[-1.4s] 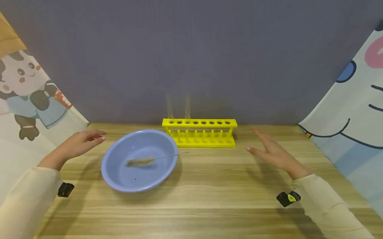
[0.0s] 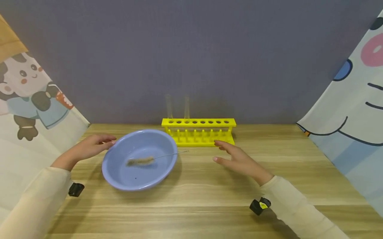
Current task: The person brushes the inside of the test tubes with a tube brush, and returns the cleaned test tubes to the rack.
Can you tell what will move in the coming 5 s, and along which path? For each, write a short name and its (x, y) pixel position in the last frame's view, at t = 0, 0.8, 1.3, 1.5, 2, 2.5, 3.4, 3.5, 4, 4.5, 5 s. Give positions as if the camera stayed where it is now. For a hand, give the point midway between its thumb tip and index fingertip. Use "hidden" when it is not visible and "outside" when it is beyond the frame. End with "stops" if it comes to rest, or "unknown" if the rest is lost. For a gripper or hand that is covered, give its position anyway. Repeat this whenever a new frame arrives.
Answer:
blue plastic basin: (140, 160) (140, 160) (140, 160) (140, 160) (140, 160) (140, 160) (149, 163) (152, 163) (163, 164) (174, 164) (186, 165)
wire-handled tube brush: (152, 159) (152, 159) (152, 159) (152, 159) (152, 159) (152, 159) (161, 161) (163, 162) (174, 162) (183, 162) (194, 162)
left hand: (114, 141) (117, 142) (116, 143) (116, 144) (115, 145) (116, 145) (123, 148) (125, 149) (136, 150) (145, 152) (155, 154)
right hand: (216, 150) (193, 155) (182, 161) (177, 163) (173, 165) (173, 165) (185, 167) (187, 167) (200, 166) (211, 165) (223, 163)

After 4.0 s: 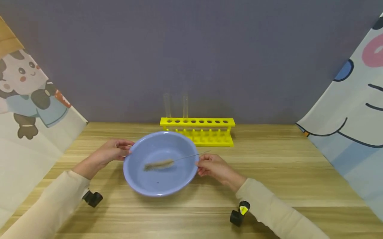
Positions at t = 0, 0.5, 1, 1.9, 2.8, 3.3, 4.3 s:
blue plastic basin: (161, 163) (172, 164) (184, 165) (196, 164) stops
wire-handled tube brush: (172, 161) (181, 162) (192, 162) (203, 161) stops
left hand: (133, 149) (143, 151) (153, 153) (164, 153) (166, 153) (161, 148) (161, 116)
right hand: (198, 166) (209, 165) (221, 163) (233, 161) (235, 160) (242, 150) (239, 150)

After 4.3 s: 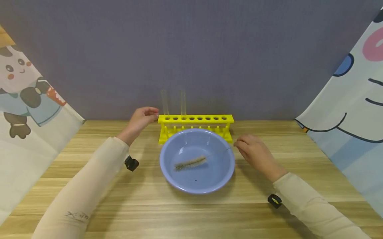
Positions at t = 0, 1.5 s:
left hand: (159, 114) (168, 108)

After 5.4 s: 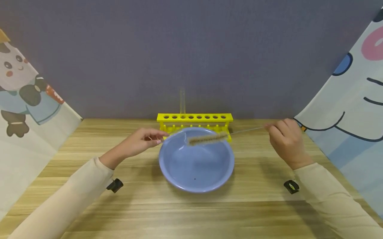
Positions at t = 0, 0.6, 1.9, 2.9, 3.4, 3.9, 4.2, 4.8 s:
left hand: (165, 139) (167, 145) (170, 147) (171, 146) stops
right hand: (273, 125) (273, 122) (275, 119) (270, 121) (269, 124) (267, 127) (263, 129) (262, 130)

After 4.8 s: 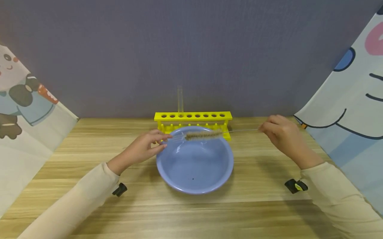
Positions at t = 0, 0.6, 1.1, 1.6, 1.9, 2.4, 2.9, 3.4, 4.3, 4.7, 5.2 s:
wire-handled tube brush: (220, 133) (220, 138) (220, 141) (219, 143) (218, 145) (216, 148) (214, 145) (212, 141) (211, 141) (210, 142) (209, 144)
clear glass test tube: (156, 141) (155, 141) (155, 142) (153, 141) (154, 141) (154, 142) (155, 144) (156, 145) (157, 149) (159, 150) (162, 152)
left hand: (170, 143) (169, 144) (169, 146) (168, 145) (168, 145) (172, 146) (172, 146) (172, 145) (177, 147) (177, 147) (179, 151)
right hand: (262, 129) (262, 137) (260, 142) (259, 150) (258, 154) (257, 155) (254, 149) (252, 142) (257, 140) (256, 140) (253, 139)

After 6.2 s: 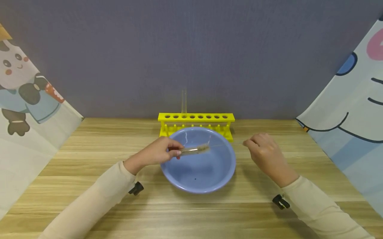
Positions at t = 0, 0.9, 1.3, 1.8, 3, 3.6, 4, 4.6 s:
wire-handled tube brush: (208, 147) (203, 148) (202, 148) (201, 148) (197, 147) (194, 147) (190, 147) (188, 149)
clear glass test tube: (166, 153) (165, 152) (165, 150) (167, 149) (168, 145) (171, 148) (171, 148) (174, 150)
left hand: (183, 155) (185, 152) (186, 151) (187, 150) (191, 147) (193, 149) (195, 149) (199, 150)
right hand: (250, 143) (247, 146) (246, 148) (242, 150) (236, 151) stops

